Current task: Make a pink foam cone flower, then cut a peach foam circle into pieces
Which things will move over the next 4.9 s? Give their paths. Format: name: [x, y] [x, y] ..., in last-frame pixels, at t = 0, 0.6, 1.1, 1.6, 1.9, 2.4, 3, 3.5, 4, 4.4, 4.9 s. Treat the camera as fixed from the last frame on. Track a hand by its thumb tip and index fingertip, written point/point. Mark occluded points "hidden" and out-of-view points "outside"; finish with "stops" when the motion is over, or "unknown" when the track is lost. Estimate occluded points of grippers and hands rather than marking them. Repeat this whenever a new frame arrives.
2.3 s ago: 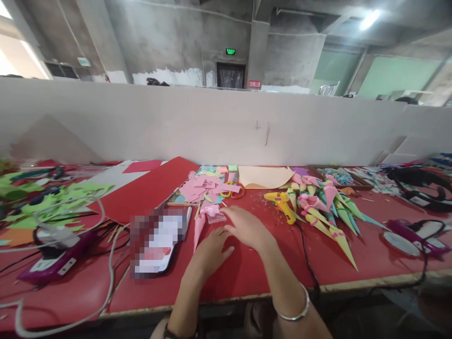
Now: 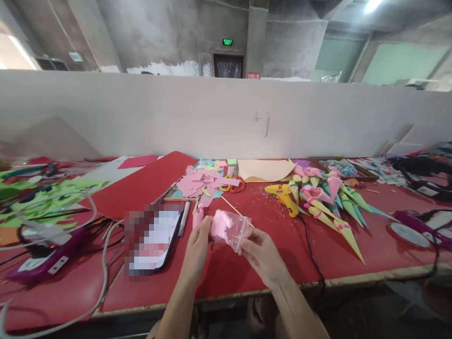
small clear bag of pink clay: [230, 229] [239, 231] [234, 228] [232, 226] [231, 225] [236, 228] [234, 234] [233, 235] [229, 235] [219, 231] [230, 237]
small pinch of pink clay: hidden hidden hidden hidden hidden hidden hidden hidden hidden [258, 218] [248, 223]
right hand: [239, 241]/[244, 244] [235, 245]/[238, 251] [241, 240]/[244, 245] [248, 236]/[234, 229] [246, 237]/[233, 229] [241, 239]/[235, 235] [233, 241]/[227, 238] [234, 237]/[227, 235] [239, 240]/[230, 236] [259, 221]/[253, 226] [240, 230]/[233, 226]

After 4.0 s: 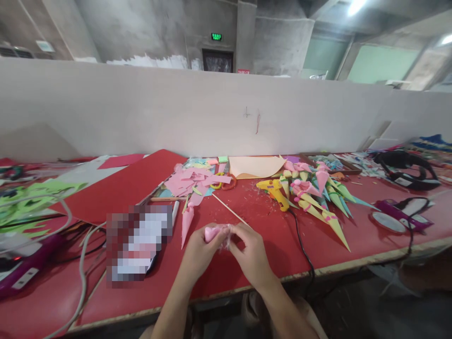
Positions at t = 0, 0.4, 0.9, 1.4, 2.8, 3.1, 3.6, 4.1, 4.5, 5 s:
small clear bag of pink clay: [217, 234] [206, 230] [218, 235] stops
pink foam cone flower: [187, 221] [187, 221] [187, 221] [188, 214] [205, 220] [209, 220] [194, 220] [161, 212] [215, 223] [213, 226]
small pinch of pink clay: hidden [249, 215] [238, 221] [227, 226] [228, 225] [227, 225] [227, 226] [228, 227] [234, 224] [242, 220]
left hand: [228, 229]/[227, 239] [215, 222]/[212, 236] [208, 221]/[208, 218] [191, 225]/[192, 217] [213, 222]/[211, 237] [224, 224]/[221, 220] [202, 220]/[201, 217] [174, 212]/[170, 211] [231, 225]/[230, 223] [231, 225]/[231, 231]
right hand: [229, 238]/[220, 234] [249, 217]/[244, 223] [230, 227]/[224, 225] [226, 231]/[223, 234] [231, 229]/[224, 231] [231, 228]/[227, 226] [233, 229]/[229, 228] [230, 230]/[227, 229] [231, 231]/[226, 227] [234, 231]/[229, 232]

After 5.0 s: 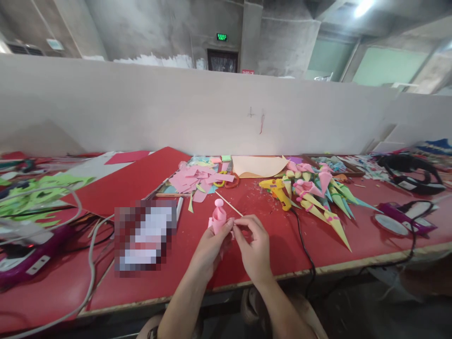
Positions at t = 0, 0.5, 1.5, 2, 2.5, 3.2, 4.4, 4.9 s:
pink foam cone flower: [219, 219] [218, 221] [214, 219] [213, 219] [208, 218] [205, 219] [214, 219] [214, 221]
small pinch of pink clay: [245, 217] [253, 213] [242, 218] [236, 220] [226, 217] hidden [238, 216] [244, 220]
left hand: [235, 220]/[234, 227] [237, 224]/[235, 226] [230, 220]/[225, 235] [230, 220]/[229, 228] [227, 218]/[228, 221] [223, 220]/[218, 232] [231, 222]/[231, 223] [232, 223]/[232, 227]
right hand: [237, 227]/[232, 227] [255, 214]/[251, 211] [250, 221]/[251, 224] [238, 223]/[236, 221] [237, 222]/[233, 221] [237, 222]/[238, 231] [241, 220]/[238, 217] [248, 218]/[242, 222]

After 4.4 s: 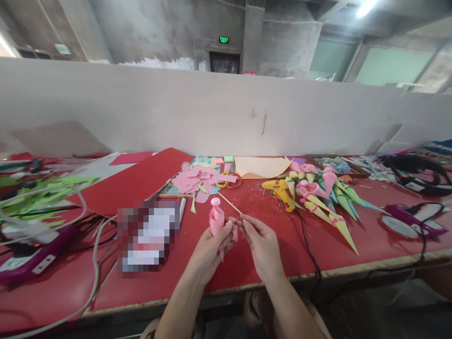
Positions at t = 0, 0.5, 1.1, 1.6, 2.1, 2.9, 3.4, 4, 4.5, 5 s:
pink foam cone flower: [217, 219] [217, 221] [217, 222] [215, 222] [225, 224] [232, 228] [232, 227] [237, 228] [246, 226] [243, 227]
left hand: [234, 223]/[234, 224] [236, 224]/[235, 228] [237, 226]/[237, 225] [235, 220]/[237, 233] [242, 226]/[241, 244] [242, 237]/[235, 250] [240, 235]/[229, 249] [245, 241]/[246, 246] [225, 221]/[230, 234] [233, 224]/[229, 221]
right hand: [245, 221]/[242, 218] [252, 218]/[246, 222] [251, 219]/[250, 216] [248, 220]/[248, 219] [245, 227]/[241, 225] [240, 230]/[232, 229] [239, 231]/[235, 230] [236, 231]/[234, 219] [251, 217]/[246, 212] [245, 222]/[243, 213]

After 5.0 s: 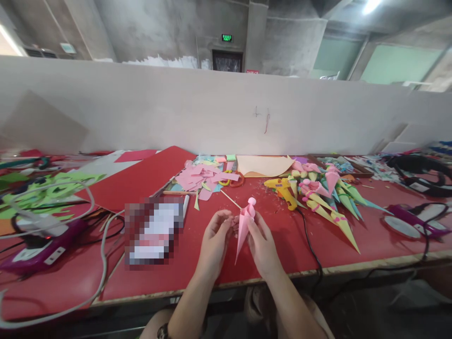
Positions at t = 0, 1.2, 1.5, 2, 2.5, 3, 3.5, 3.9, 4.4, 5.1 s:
pink foam cone flower: [245, 223] [242, 221] [226, 209] [223, 206] [182, 198] [209, 203] [226, 210] [223, 210] [224, 210] [227, 214]
left hand: [236, 220]/[231, 217] [250, 238]/[253, 237] [231, 218]/[237, 218] [231, 216]/[236, 213] [187, 212]/[189, 216] [219, 213]/[220, 229] [242, 220]/[238, 231] [241, 221]/[239, 233] [243, 222]/[235, 232] [246, 222]/[244, 230]
right hand: [247, 219]/[246, 210] [236, 227]/[242, 213] [238, 226]/[237, 212] [240, 227]/[233, 221] [239, 227]/[238, 229] [239, 226]/[234, 224] [244, 226]/[238, 223] [243, 227]/[236, 222] [260, 213]/[258, 223] [263, 212]/[255, 216]

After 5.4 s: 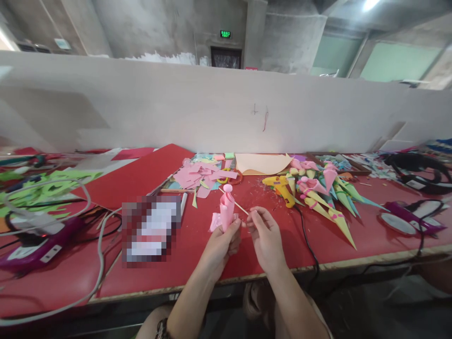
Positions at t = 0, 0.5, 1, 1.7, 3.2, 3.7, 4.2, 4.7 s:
pink foam cone flower: [227, 211] [221, 209] [214, 206] [219, 206] [242, 219] [244, 219] [246, 218] [257, 216]
left hand: [243, 218]/[240, 229] [236, 212]/[231, 236] [230, 212]/[225, 231] [234, 215]/[230, 232] [254, 226]/[247, 244] [257, 226]/[248, 245] [258, 228]/[251, 246] [261, 250]/[256, 264]
right hand: [254, 212]/[253, 214] [255, 210]/[249, 211] [255, 209]/[250, 216] [250, 213]/[246, 212] [249, 217]/[245, 213] [250, 215]/[250, 205] [253, 214]/[253, 204] [262, 207]/[262, 197]

